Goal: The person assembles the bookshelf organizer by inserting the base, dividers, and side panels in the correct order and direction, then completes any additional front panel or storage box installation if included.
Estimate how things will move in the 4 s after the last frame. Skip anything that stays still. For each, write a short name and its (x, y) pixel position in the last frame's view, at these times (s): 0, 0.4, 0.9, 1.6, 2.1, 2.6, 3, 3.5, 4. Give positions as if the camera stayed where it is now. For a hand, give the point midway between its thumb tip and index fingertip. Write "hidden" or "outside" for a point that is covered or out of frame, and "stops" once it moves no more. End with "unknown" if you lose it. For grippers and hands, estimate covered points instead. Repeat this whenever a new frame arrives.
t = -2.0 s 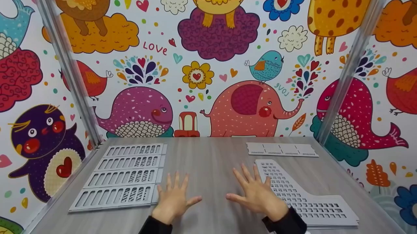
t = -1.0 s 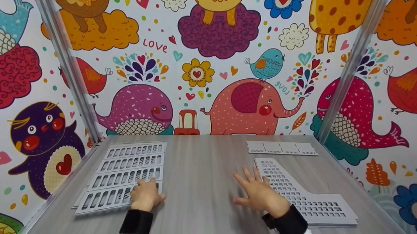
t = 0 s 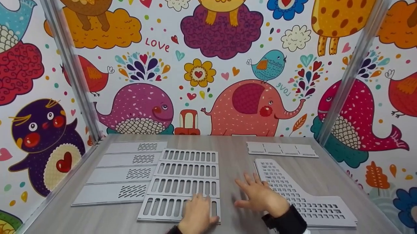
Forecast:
gray slotted base panel: (184, 179) (189, 180) (199, 183) stops
gray L-shaped lattice divider: (288, 190) (288, 190) (288, 190) (288, 190) (285, 188) (276, 163) (253, 133) (245, 137) (244, 136)

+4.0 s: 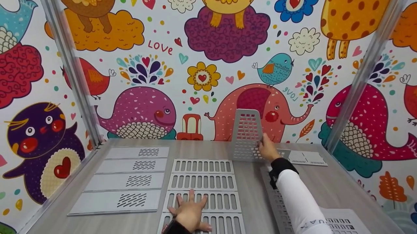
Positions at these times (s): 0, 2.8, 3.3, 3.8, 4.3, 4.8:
gray L-shaped lattice divider: (250, 143) (218, 142) (212, 144) stops
gray L-shaped lattice divider: (276, 200) (276, 200) (276, 200) (276, 200) (295, 198) (289, 177)
right hand: (259, 144) (253, 167) (248, 172) (252, 169) (286, 191) (282, 142)

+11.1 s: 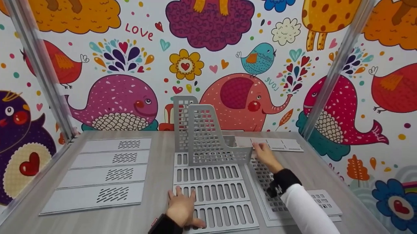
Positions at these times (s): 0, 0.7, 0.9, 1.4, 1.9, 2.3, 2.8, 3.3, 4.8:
gray slotted base panel: (208, 183) (208, 183) (208, 183) (209, 182) (206, 174) stops
gray L-shaped lattice divider: (268, 182) (268, 182) (268, 182) (276, 185) (277, 179) (269, 152) (265, 153) (262, 153) (205, 151)
left hand: (198, 211) (198, 211) (199, 211) (198, 210) (194, 200) (199, 202) stops

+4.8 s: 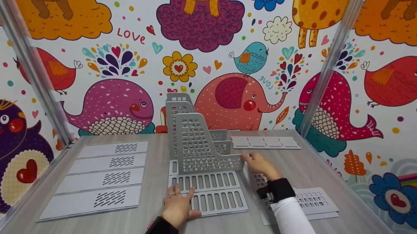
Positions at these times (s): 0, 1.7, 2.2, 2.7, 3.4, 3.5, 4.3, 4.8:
gray L-shaped lattice divider: (199, 151) (191, 153) (191, 149) stops
right hand: (244, 158) (232, 173) (235, 174) (235, 174) (234, 176) (234, 176) (234, 179) (260, 174)

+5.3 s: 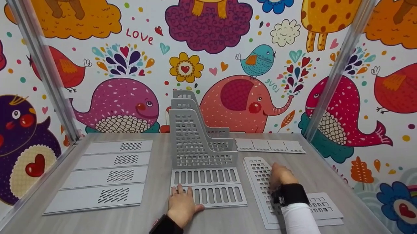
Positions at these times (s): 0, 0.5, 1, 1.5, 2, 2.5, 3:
gray L-shaped lattice divider: (268, 185) (270, 182) (267, 175) (265, 160) (265, 163) (235, 165) (229, 163)
right hand: (273, 185) (275, 181) (266, 158) (268, 148) (267, 149) (237, 154) (261, 177)

